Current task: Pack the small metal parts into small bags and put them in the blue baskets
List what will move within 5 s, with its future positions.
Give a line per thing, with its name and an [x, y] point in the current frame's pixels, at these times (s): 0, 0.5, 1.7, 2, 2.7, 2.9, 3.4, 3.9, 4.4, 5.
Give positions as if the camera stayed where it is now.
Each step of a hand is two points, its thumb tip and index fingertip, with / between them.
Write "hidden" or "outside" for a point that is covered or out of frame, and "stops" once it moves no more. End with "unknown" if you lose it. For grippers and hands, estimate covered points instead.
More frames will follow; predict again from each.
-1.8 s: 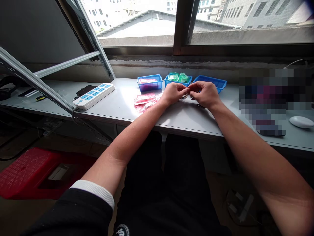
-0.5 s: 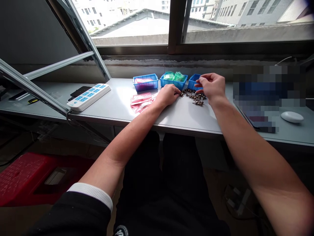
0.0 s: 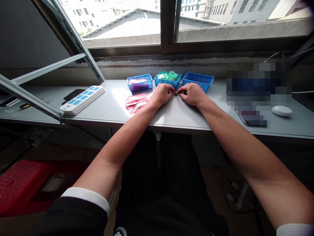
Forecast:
small metal screw: [178, 92] [180, 89] [177, 86] stops
left hand: [170, 94]/[176, 92] [174, 92]/[178, 91] [175, 90]/[178, 81] [175, 86]/[176, 80] [174, 87]/[178, 84] [174, 89]/[179, 83] [179, 85]/[179, 87] [175, 90]/[178, 85] [180, 85]/[178, 81] [176, 90]/[179, 84]
right hand: [181, 96]/[175, 95] [183, 90]/[180, 90] [174, 88]/[177, 86] [177, 89]/[175, 85] [177, 89]/[176, 87] [178, 89]/[176, 85] [177, 89]/[177, 87] [176, 90]/[179, 88] [175, 89]/[177, 85] [177, 89]/[178, 88]

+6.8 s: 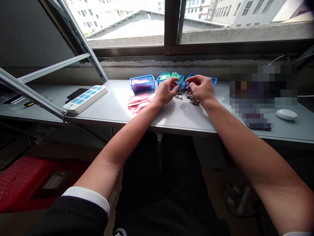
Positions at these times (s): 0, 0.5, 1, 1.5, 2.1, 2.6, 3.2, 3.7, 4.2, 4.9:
pile of small metal parts: [190, 97] [190, 97] [190, 97] [190, 97] [190, 97] [192, 96] [188, 94] [181, 95] stops
small metal screw: [187, 81] [188, 78] [202, 69] [200, 78] [188, 80] [196, 73] [189, 80] [185, 83] [183, 86] [183, 84]
left hand: [176, 86]/[180, 81] [172, 87]/[177, 86] [174, 93]/[177, 87] [174, 94]/[176, 90] [174, 92]/[178, 91] [194, 106]/[201, 108] [181, 96]/[186, 99] [176, 88]/[182, 86] [179, 88]/[183, 82] [185, 85]/[184, 86]
right hand: [186, 83]/[185, 82] [187, 81]/[186, 78] [203, 72]/[201, 68] [202, 81]/[199, 81] [187, 82]/[188, 86] [194, 71]/[195, 79] [185, 79]/[188, 86] [183, 84]/[184, 86] [181, 89]/[182, 88] [180, 88]/[182, 87]

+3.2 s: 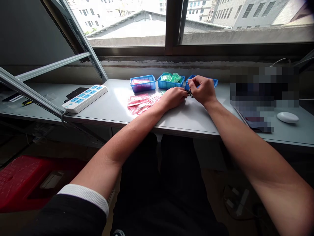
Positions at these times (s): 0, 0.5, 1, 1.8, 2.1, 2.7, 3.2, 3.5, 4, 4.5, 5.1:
pile of small metal parts: [189, 95] [181, 96] stops
small metal screw: [189, 81] [186, 84] [183, 87] [184, 85] [182, 85] [182, 84] [183, 87] stops
left hand: [181, 97]/[186, 100] [177, 89]/[182, 87] [179, 89]/[184, 83] [186, 85]/[184, 87] [178, 88]/[183, 86] [180, 87]/[181, 80] [184, 87]/[183, 89] [178, 89]/[181, 87] [180, 85]/[182, 85] [179, 89]/[182, 87] [177, 90]/[181, 83]
right hand: [186, 80]/[188, 87] [184, 85]/[185, 87] [181, 90]/[183, 89] [180, 89]/[182, 88] [179, 89]/[182, 88] [181, 87]/[180, 85] [180, 90]/[183, 88] [180, 89]/[183, 88] [182, 88]/[183, 85] [183, 91]/[181, 89] [183, 91]/[182, 89]

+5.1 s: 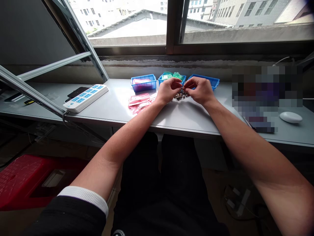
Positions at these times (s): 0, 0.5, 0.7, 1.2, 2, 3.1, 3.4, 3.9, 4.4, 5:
small metal screw: hidden hidden hidden hidden hidden hidden [188, 82] [181, 87] stops
left hand: [178, 90]/[182, 83] [181, 85]/[182, 79] [185, 85]/[184, 86] [180, 90]/[183, 87] [181, 89]/[184, 83] [172, 94]/[177, 94] [174, 88]/[179, 86] [179, 89]/[180, 70] [178, 87]/[181, 80] [179, 90]/[183, 89]
right hand: [184, 91]/[184, 89] [181, 89]/[182, 87] [180, 88]/[185, 86] [179, 90]/[183, 89] [184, 90]/[185, 88] [192, 81]/[192, 77] [186, 84]/[187, 82] [178, 90]/[179, 85] [178, 90]/[185, 87] [176, 91]/[183, 89]

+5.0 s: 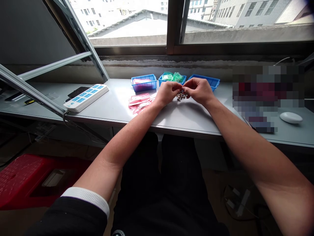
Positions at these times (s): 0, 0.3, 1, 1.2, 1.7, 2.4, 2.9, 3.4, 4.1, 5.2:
left hand: [179, 91]/[184, 89] [177, 89]/[183, 76] [179, 90]/[183, 90] [179, 91]/[184, 88] [183, 89]/[183, 89] [179, 90]/[183, 82] [180, 90]/[183, 89] [179, 89]/[184, 85] [180, 89]/[183, 89] [180, 90]/[182, 89]

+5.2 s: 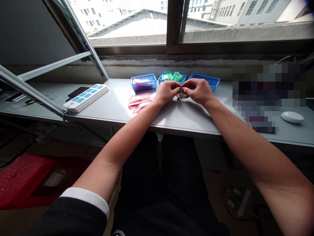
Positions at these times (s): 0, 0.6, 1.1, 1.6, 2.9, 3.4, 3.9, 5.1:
small green zip bag: hidden hidden hidden hidden [165, 99] [179, 81] [182, 84] [182, 84]
left hand: [180, 89]/[182, 89] [181, 86]/[182, 82] [182, 89]/[183, 90] [178, 90]/[184, 84] [167, 94]/[170, 87] [179, 83]/[179, 74] [176, 88]/[180, 84] [174, 87]/[181, 84]
right hand: [178, 91]/[182, 89] [179, 91]/[180, 87] [179, 94]/[182, 90] [182, 92]/[185, 89] [188, 84]/[192, 79] [177, 89]/[181, 81] [182, 85]/[185, 85] [182, 86]/[183, 86]

